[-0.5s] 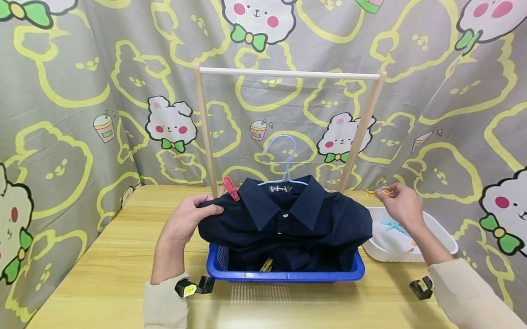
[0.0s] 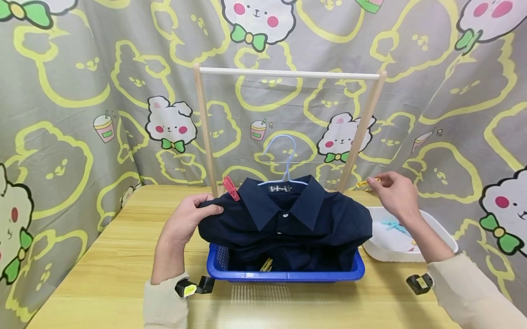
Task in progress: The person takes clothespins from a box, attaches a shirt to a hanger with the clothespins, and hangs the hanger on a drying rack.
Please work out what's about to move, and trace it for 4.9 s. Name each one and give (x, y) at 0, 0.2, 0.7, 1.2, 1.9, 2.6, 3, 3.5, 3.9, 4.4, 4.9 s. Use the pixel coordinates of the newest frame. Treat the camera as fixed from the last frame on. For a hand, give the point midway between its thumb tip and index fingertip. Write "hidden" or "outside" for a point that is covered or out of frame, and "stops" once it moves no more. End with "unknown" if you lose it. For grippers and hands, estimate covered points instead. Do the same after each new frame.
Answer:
yellow clothespin: (367, 183) (363, 177) (348, 176) (341, 178) (336, 183) (334, 186) (333, 189) (332, 192) stops
right hand: (376, 179) (374, 174) (361, 168) (350, 168) (344, 173) (342, 177) (341, 179) (340, 182) stops

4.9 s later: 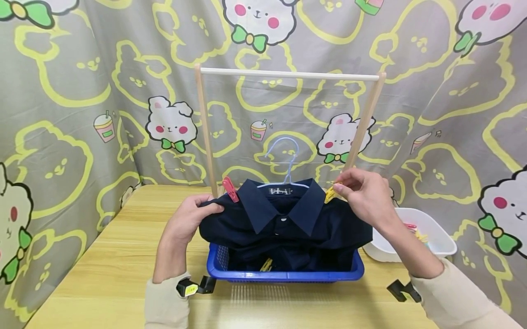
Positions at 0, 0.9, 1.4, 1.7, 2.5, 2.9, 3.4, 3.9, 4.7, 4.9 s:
right hand: (337, 186) (334, 185) (333, 184) (332, 183) (331, 194) (328, 203) (326, 206) (329, 207) (332, 210) (342, 211)

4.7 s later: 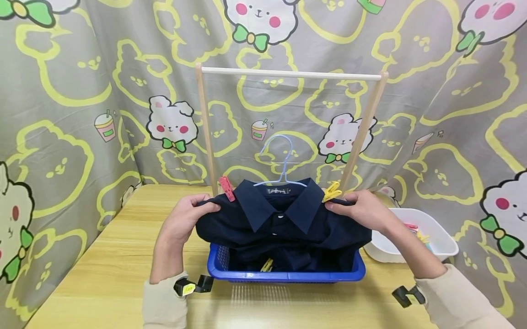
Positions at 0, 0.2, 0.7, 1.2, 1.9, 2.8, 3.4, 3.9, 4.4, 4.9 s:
navy shirt: (282, 229) (281, 229) (280, 226) (281, 226) (281, 224) (282, 218) (298, 206) (312, 197) (324, 190) (333, 190)
light blue hanger: (283, 176) (281, 176) (280, 172) (280, 169) (279, 167) (283, 158) (306, 131) (327, 114) (346, 95) (361, 97)
yellow clothespin: (332, 192) (331, 191) (331, 187) (331, 186) (332, 184) (337, 177) (359, 157) (379, 140) (399, 123) (410, 124)
red clothespin: (227, 189) (225, 189) (224, 187) (225, 186) (225, 184) (229, 172) (256, 139) (277, 122) (296, 103) (313, 103)
left hand: (215, 211) (214, 210) (213, 211) (216, 209) (214, 205) (207, 192) (201, 189) stops
right hand: (333, 210) (344, 211) (333, 204) (329, 198) (329, 194) (335, 190) (359, 173) (378, 159) (395, 142) (408, 140)

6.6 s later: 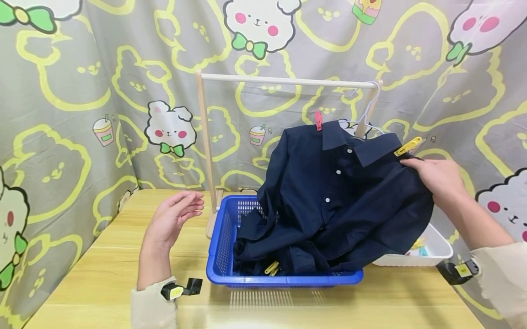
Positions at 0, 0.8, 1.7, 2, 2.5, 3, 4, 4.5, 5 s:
left hand: (196, 197) (202, 200) (218, 213) (221, 218) stops
right hand: (405, 165) (406, 168) (407, 168) (408, 167) (409, 171) (413, 156) (378, 147) (310, 182) (282, 222)

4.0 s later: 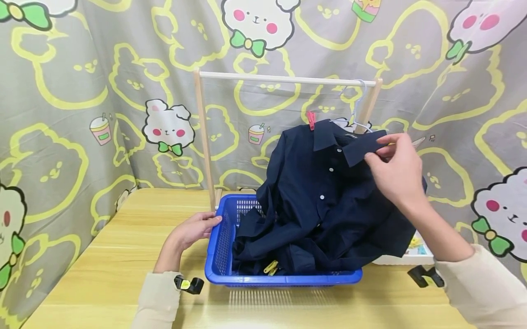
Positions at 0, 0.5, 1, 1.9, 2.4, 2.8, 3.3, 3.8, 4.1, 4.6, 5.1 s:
right hand: (377, 146) (309, 181) (281, 221) (292, 263) (294, 264) (295, 263) (297, 269) (303, 259) (295, 256) (282, 245) (274, 254)

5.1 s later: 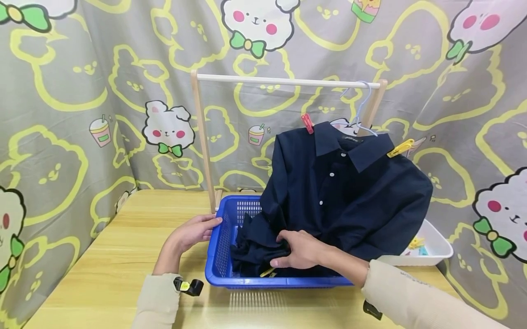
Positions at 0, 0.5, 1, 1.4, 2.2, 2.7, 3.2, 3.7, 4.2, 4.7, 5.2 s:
navy shirt: (331, 202) (331, 203) (332, 203) (332, 203) (332, 202) (333, 200) (336, 196) (340, 194) (343, 192) (345, 192) (348, 191)
blue plastic basket: (282, 245) (282, 245) (282, 245) (282, 245) (282, 245) (282, 245) (282, 245) (282, 245) (282, 245) (273, 244) (264, 243)
left hand: (221, 220) (221, 220) (222, 221) (222, 221) (222, 221) (222, 222) (221, 222) (219, 228) (217, 229) (209, 227) (201, 226)
right hand: (275, 255) (275, 254) (274, 261) (270, 267) (276, 259) (287, 244) (298, 227) (311, 212) (322, 201) (334, 192) (345, 188)

